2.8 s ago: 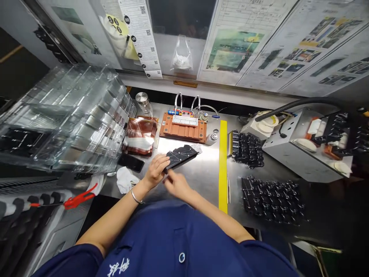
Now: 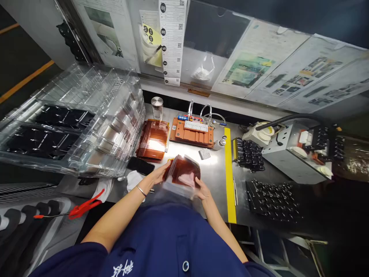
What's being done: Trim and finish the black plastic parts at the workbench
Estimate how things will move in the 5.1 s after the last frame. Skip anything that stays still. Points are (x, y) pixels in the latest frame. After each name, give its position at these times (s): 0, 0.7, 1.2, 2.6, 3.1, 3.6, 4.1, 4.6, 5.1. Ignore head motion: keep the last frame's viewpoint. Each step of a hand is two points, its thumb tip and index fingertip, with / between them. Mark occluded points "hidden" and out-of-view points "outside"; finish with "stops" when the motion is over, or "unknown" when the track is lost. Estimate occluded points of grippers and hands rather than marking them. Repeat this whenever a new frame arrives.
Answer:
stack of amber film sheets with white edges: (182, 176) (209, 191) (199, 200) (207, 194) (202, 192) (202, 183) (201, 179) (197, 185) (182, 182)
left hand: (173, 162)/(174, 164) (196, 197)/(193, 189) (181, 195)/(171, 173) (190, 189)/(187, 184) (189, 189)/(186, 182) (189, 188)/(186, 181) (188, 187)/(185, 181) (176, 174)/(171, 166) (156, 149)/(150, 142)
right hand: (194, 177)/(193, 175) (207, 193)/(208, 180) (197, 199)/(190, 188) (205, 186)/(201, 183) (197, 187)/(200, 181) (224, 125)/(221, 126) (220, 131)/(218, 128) (185, 176)/(183, 168) (164, 142)/(166, 144)

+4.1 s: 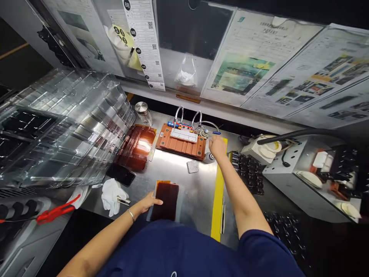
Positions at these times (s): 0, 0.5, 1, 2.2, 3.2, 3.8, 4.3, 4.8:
stack of amber film sheets with white edges: (165, 201) (154, 211) (134, 205) (134, 205) (134, 205) (155, 212) (163, 218) (167, 228)
loose amber film sheet: (138, 148) (138, 148) (139, 146) (150, 184) (137, 147) stops
left hand: (163, 203)/(164, 194) (153, 186)/(151, 176) (137, 156)/(133, 147) (144, 181)/(144, 181) (123, 153)/(124, 152) (160, 199)/(157, 193) unknown
right hand: (209, 141)/(208, 138) (164, 190)/(165, 179) (146, 149)/(149, 151) (157, 189)/(159, 185) (153, 164)/(157, 158) (172, 200)/(183, 196) (168, 206)/(181, 200) (169, 206)/(180, 198)

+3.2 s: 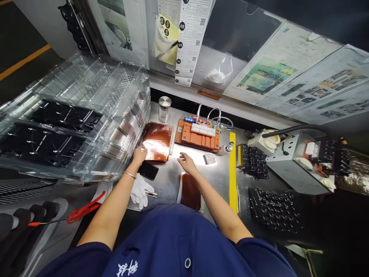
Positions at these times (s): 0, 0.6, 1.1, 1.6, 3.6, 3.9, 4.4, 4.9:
stack of amber film sheets with white edges: (190, 192) (201, 199) (206, 203) (215, 210) outside hidden hidden hidden
left hand: (146, 148)/(145, 147) (187, 189)/(182, 185) unknown
right hand: (178, 158)/(179, 153) (196, 190)/(203, 186) (193, 195)/(201, 189) (194, 196)/(200, 188) outside outside unknown

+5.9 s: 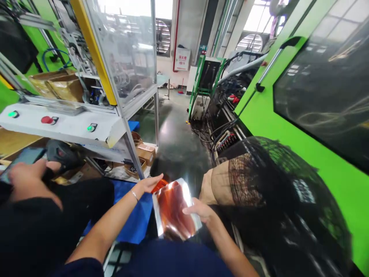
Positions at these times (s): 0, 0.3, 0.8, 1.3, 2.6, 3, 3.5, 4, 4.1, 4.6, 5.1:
stack of amber film sheets with white edges: (175, 210) (174, 161) (178, 134) (179, 111) (178, 86) (174, 81) (166, 81) (163, 82) stops
left hand: (167, 175)/(169, 187) (169, 152)/(173, 155) (174, 128)/(178, 130) (175, 108)/(177, 110) (177, 85)/(176, 88) (173, 78)/(172, 80) (165, 79)/(164, 81) (162, 80)/(162, 82) (160, 80)/(161, 82) (156, 83)/(154, 85) (155, 83)/(155, 86)
right hand: (184, 211)/(175, 201) (178, 155)/(174, 151) unknown

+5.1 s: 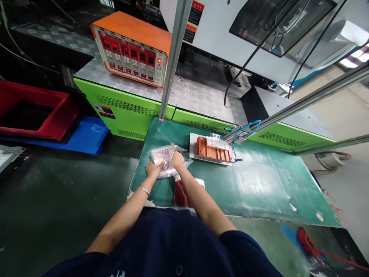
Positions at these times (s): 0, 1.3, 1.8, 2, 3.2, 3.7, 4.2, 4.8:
left hand: (164, 163)/(154, 163) (162, 161)/(162, 162) (157, 161)/(155, 160) (157, 159)/(149, 151) (197, 185)/(193, 179) (194, 193)/(191, 184) (191, 191)/(188, 182) (187, 200)/(184, 194)
right hand: (174, 157)/(173, 157) (174, 151)/(179, 154) (216, 145)/(212, 150) (211, 164)/(206, 168) (205, 214)/(206, 219) (199, 208)/(200, 211) (199, 205)/(198, 199) (201, 203)/(199, 193)

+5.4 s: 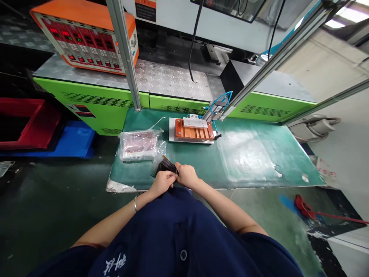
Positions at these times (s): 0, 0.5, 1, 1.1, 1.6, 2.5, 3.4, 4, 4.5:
stack of amber film sheets with white edges: (167, 168) (165, 171) (160, 173) (159, 174) (162, 168) (191, 161) (172, 173) (169, 155) (171, 166)
left hand: (179, 176)/(175, 182) (153, 160)/(145, 166) unknown
right hand: (176, 175)/(176, 170) (174, 177)/(174, 170) (173, 180)/(172, 174) (173, 180)/(171, 174) (170, 174)/(169, 162) (202, 164)/(198, 158) (182, 170)/(175, 166) (177, 155)/(174, 151) (180, 164)/(174, 161)

